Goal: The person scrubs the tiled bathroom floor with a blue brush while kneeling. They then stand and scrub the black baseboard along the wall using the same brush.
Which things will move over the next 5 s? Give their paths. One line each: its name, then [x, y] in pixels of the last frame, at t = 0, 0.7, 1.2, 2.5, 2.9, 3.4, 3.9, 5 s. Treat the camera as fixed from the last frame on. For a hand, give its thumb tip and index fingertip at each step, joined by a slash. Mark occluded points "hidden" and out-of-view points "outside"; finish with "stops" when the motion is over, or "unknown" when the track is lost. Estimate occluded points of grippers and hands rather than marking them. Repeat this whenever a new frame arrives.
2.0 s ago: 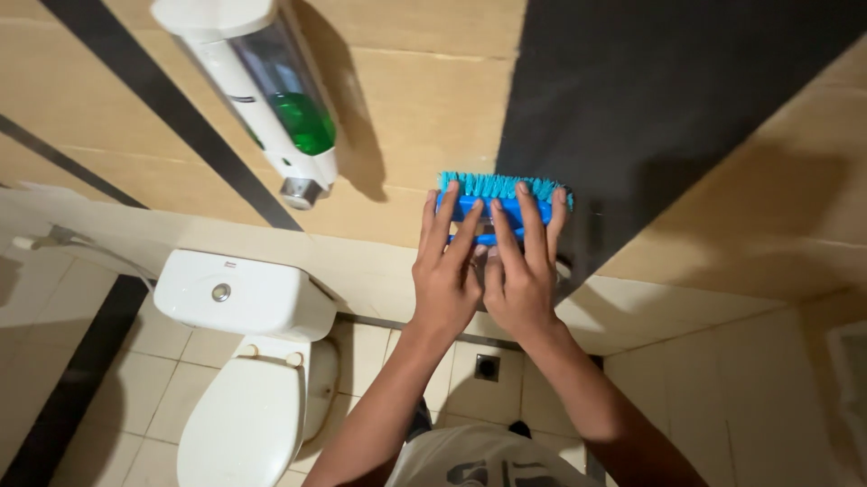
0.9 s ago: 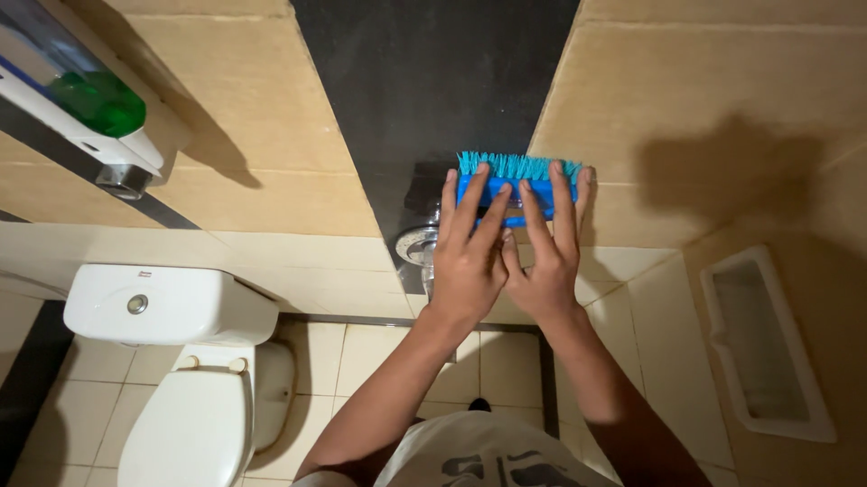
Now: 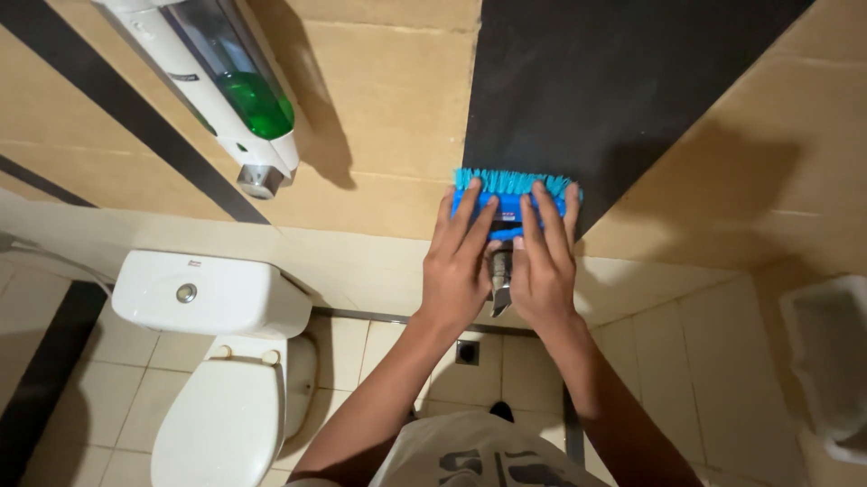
blue scrub brush: [513, 203] [507, 229] [517, 232] [518, 225] [514, 227] [510, 232] [512, 227] [536, 164]
left hand: [491, 239]/[494, 199] [485, 261]/[493, 223] [502, 263]/[509, 225] [494, 257]/[500, 220] [489, 260]/[498, 221] [494, 265]/[499, 227] [494, 259]/[501, 224] [518, 202]/[508, 152]
right hand: [520, 239]/[526, 201] [518, 256]/[514, 226] [534, 260]/[531, 229] [517, 257]/[527, 221] [515, 257]/[517, 221] [519, 260]/[518, 226] [535, 251]/[525, 221] [546, 199]/[556, 152]

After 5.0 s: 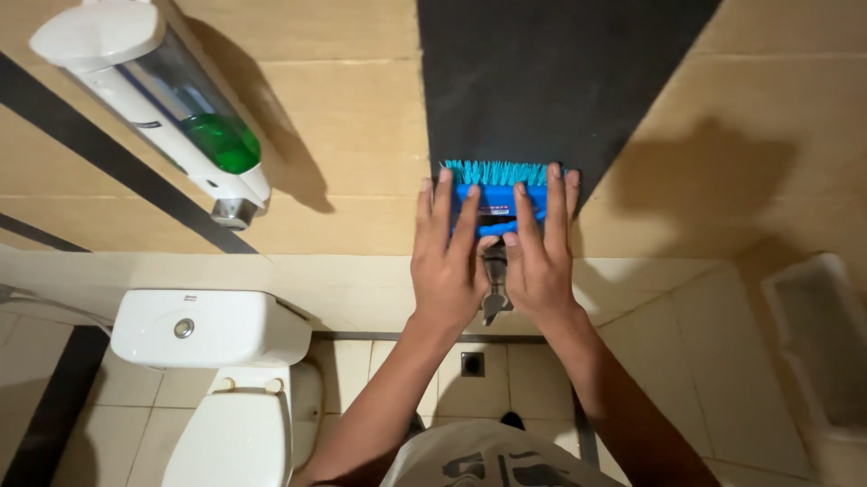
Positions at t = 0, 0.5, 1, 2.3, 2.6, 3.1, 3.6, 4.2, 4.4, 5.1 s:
blue scrub brush: [501, 198] [496, 198] [493, 201] [482, 198] [473, 201] [473, 196] [491, 187] [502, 193] [497, 193] [466, 189]
left hand: [486, 232]/[473, 188] [489, 236]/[450, 177] [488, 232]/[465, 184] [475, 228]/[469, 185] [468, 230]/[456, 186] [472, 230]/[444, 177] [489, 219]/[464, 166] [498, 223]/[478, 173] [490, 222]/[468, 175] [463, 219]/[431, 172]
right hand: [512, 230]/[521, 187] [504, 230]/[516, 185] [500, 230]/[509, 192] [491, 226]/[497, 190] [480, 230]/[485, 195] [481, 224]/[488, 184] [497, 216]/[509, 176] [509, 221]/[516, 183] [509, 222]/[515, 184] [478, 217]/[486, 179]

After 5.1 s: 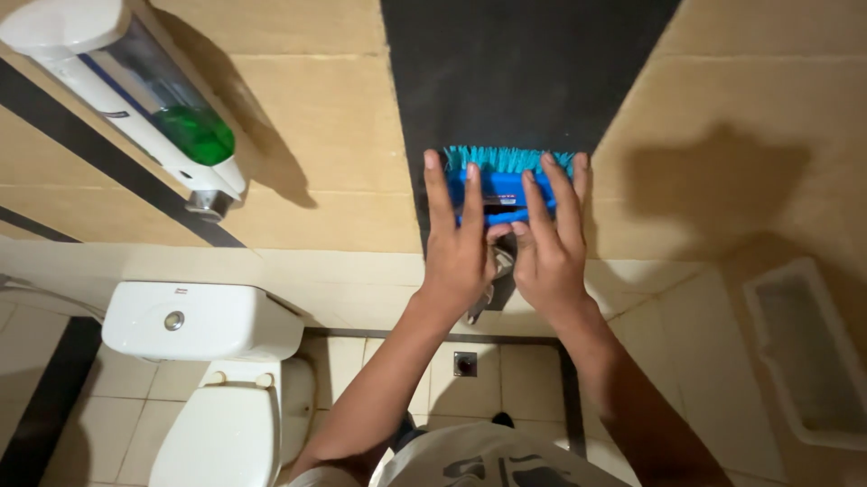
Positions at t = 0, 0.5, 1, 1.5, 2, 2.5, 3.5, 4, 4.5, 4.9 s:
blue scrub brush: [507, 185] [447, 191] [482, 179] [546, 173] [548, 187] [544, 195] [513, 242] [527, 254] [500, 246] [471, 233]
left hand: [500, 216]/[472, 166] [435, 220]/[397, 174] [468, 208]/[437, 156] [534, 205]/[518, 152] [534, 221]/[523, 171] [528, 225]/[522, 182] [498, 271]/[494, 230] [512, 280]/[509, 240] [484, 274]/[479, 232] [449, 268]/[446, 225]
right hand: [518, 215]/[528, 176] [454, 219]/[456, 184] [485, 209]/[492, 172] [550, 204]/[561, 166] [555, 218]/[556, 181] [549, 223]/[550, 189] [516, 271]/[519, 235] [535, 281]/[534, 249] [506, 273]/[507, 242] [478, 261]/[476, 233]

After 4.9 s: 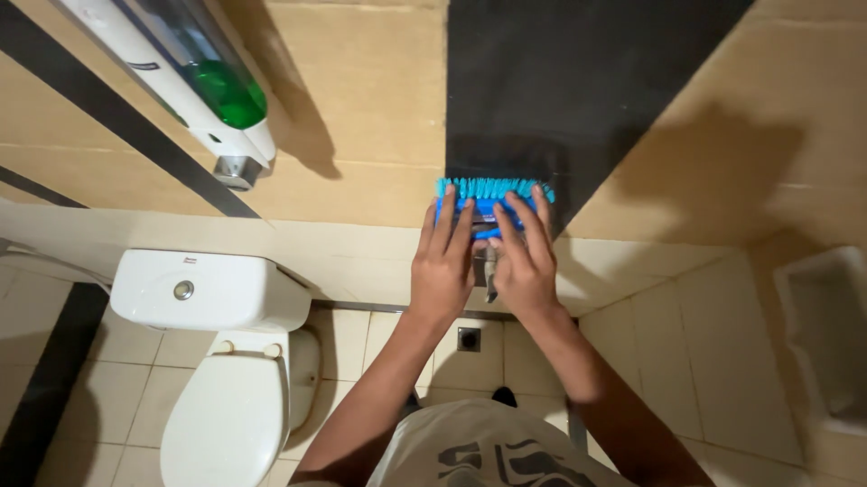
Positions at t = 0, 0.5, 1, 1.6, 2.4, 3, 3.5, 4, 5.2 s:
blue scrub brush: [492, 208] [471, 170] [498, 144] [495, 164] [415, 155] [399, 130] [424, 127] [435, 129] [425, 130]
left hand: [470, 242]/[469, 199] [455, 207]/[437, 164] [482, 176]/[461, 127] [484, 197]/[467, 150] [398, 195]/[374, 145] [379, 172]/[354, 118] [413, 164]/[390, 112] [424, 165]/[405, 113] [407, 164]/[381, 116]
right hand: [498, 235]/[498, 208] [479, 200]/[487, 162] [510, 176]/[522, 134] [514, 196]/[517, 148] [423, 188]/[426, 145] [408, 168]/[401, 122] [435, 161]/[435, 119] [457, 163]/[450, 120] [427, 167]/[424, 115]

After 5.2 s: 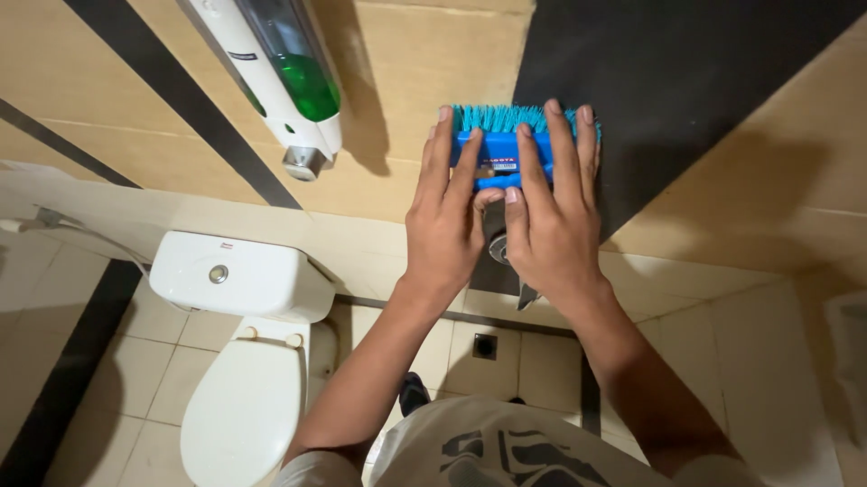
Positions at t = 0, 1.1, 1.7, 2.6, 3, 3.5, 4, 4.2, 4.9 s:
blue scrub brush: [520, 147] [551, 136] [555, 186] [530, 122] [531, 154] [523, 230] [508, 274] [502, 280] [440, 291]
left hand: [496, 182]/[475, 132] [540, 173]/[531, 127] [528, 217]/[533, 178] [526, 161]/[497, 107] [521, 189]/[505, 138] [513, 262]/[506, 217] [497, 301]/[494, 264] [492, 309]/[487, 271] [427, 319]/[415, 282]
right hand: [517, 186]/[522, 132] [560, 174]/[574, 123] [554, 222]/[565, 180] [584, 155]/[583, 106] [577, 190]/[566, 138] [567, 261]/[547, 225] [530, 307]/[527, 272] [519, 313]/[515, 279] [449, 324]/[443, 291]

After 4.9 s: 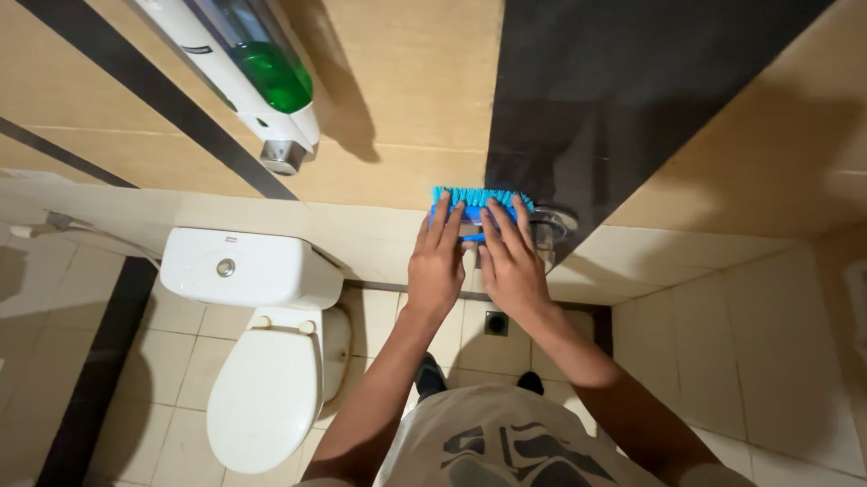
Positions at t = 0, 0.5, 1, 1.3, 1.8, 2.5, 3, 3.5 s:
blue scrub brush: [481, 215] [478, 217] [485, 214] [483, 209] [478, 154] [489, 149] [487, 144] [523, 140]
left hand: [464, 243]/[460, 204] [460, 246]/[459, 205] [476, 238]/[473, 204] [473, 234]/[472, 199] [472, 187]/[466, 152] [478, 184]/[466, 141] [468, 178]/[457, 132] [509, 176]/[500, 131]
right hand: [485, 247]/[485, 214] [483, 249]/[482, 215] [499, 243]/[496, 211] [507, 235]/[501, 206] [518, 182]/[507, 155] [512, 184]/[510, 136] [505, 180]/[499, 132] [546, 177]/[544, 126]

